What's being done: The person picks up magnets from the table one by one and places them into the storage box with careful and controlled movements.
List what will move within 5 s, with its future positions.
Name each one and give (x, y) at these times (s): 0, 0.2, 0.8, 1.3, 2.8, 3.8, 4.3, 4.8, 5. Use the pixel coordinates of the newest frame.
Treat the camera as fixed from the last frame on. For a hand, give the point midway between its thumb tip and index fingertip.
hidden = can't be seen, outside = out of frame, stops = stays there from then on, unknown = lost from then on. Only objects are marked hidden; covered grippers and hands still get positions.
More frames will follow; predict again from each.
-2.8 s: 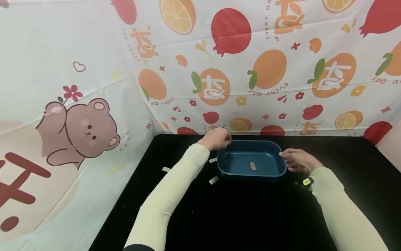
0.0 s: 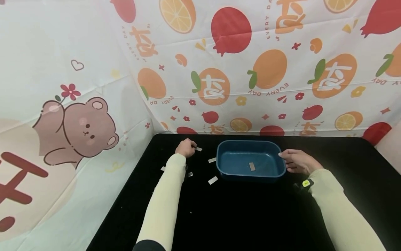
small rectangular silver magnet: (199, 149) (199, 149) (199, 149) (199, 149) (198, 147) (195, 149) (191, 148) stops
left hand: (185, 148) (185, 148) (185, 148) (186, 149) (186, 150) (182, 152) (178, 151) stops

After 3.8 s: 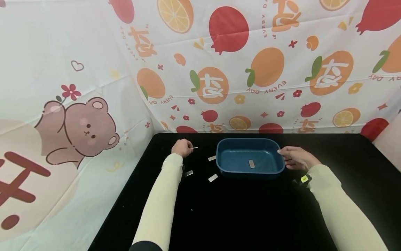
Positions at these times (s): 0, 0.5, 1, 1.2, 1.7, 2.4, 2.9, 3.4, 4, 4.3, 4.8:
small rectangular silver magnet: (195, 148) (191, 147) (189, 147) (188, 148) (189, 148) (192, 150) (191, 151) (195, 146) (204, 142) (207, 143) (214, 145)
left hand: (182, 151) (178, 150) (176, 150) (175, 150) (175, 151) (178, 153) (178, 153) (182, 148) (191, 145) (194, 145) (201, 145)

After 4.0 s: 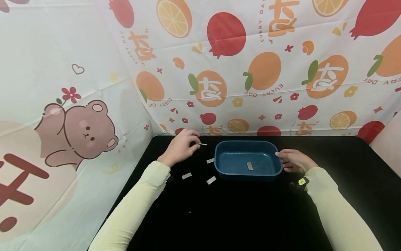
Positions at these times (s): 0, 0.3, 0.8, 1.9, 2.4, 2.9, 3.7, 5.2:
small rectangular silver magnet: (202, 144) (206, 145) (212, 147) (218, 147) (224, 146) (229, 147) (231, 148) (236, 149)
left hand: (189, 147) (192, 147) (199, 147) (205, 148) (212, 146) (217, 146) (220, 147) (225, 148)

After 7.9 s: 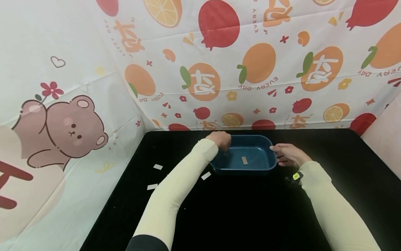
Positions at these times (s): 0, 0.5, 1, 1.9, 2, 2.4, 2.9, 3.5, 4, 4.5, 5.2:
small rectangular silver magnet: (226, 153) (228, 153) hidden hidden hidden (230, 158) (230, 158) (236, 158) stops
left hand: (215, 152) (215, 149) (216, 151) (217, 151) (218, 153) (218, 153) (214, 149) (214, 147) (211, 144) (208, 141) (200, 140)

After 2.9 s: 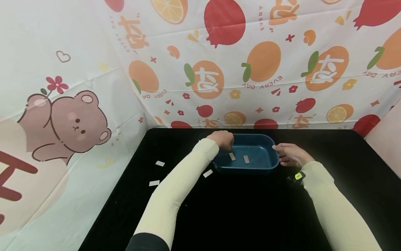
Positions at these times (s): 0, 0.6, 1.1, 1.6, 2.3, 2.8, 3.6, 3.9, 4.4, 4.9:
left hand: (217, 147) (217, 145) (214, 142) (210, 140) (202, 138) (196, 140) (194, 148) (195, 149) (196, 152) (196, 154)

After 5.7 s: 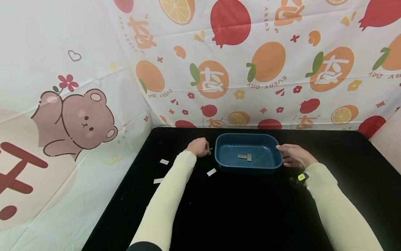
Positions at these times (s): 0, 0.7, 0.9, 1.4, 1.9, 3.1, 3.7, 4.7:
small rectangular silver magnet: (211, 149) (209, 150) (208, 149) (208, 150) (208, 150) (206, 148) (201, 148) (198, 144)
left hand: (198, 154) (197, 154) (195, 154) (196, 154) (195, 154) (193, 151) (189, 151) (185, 146)

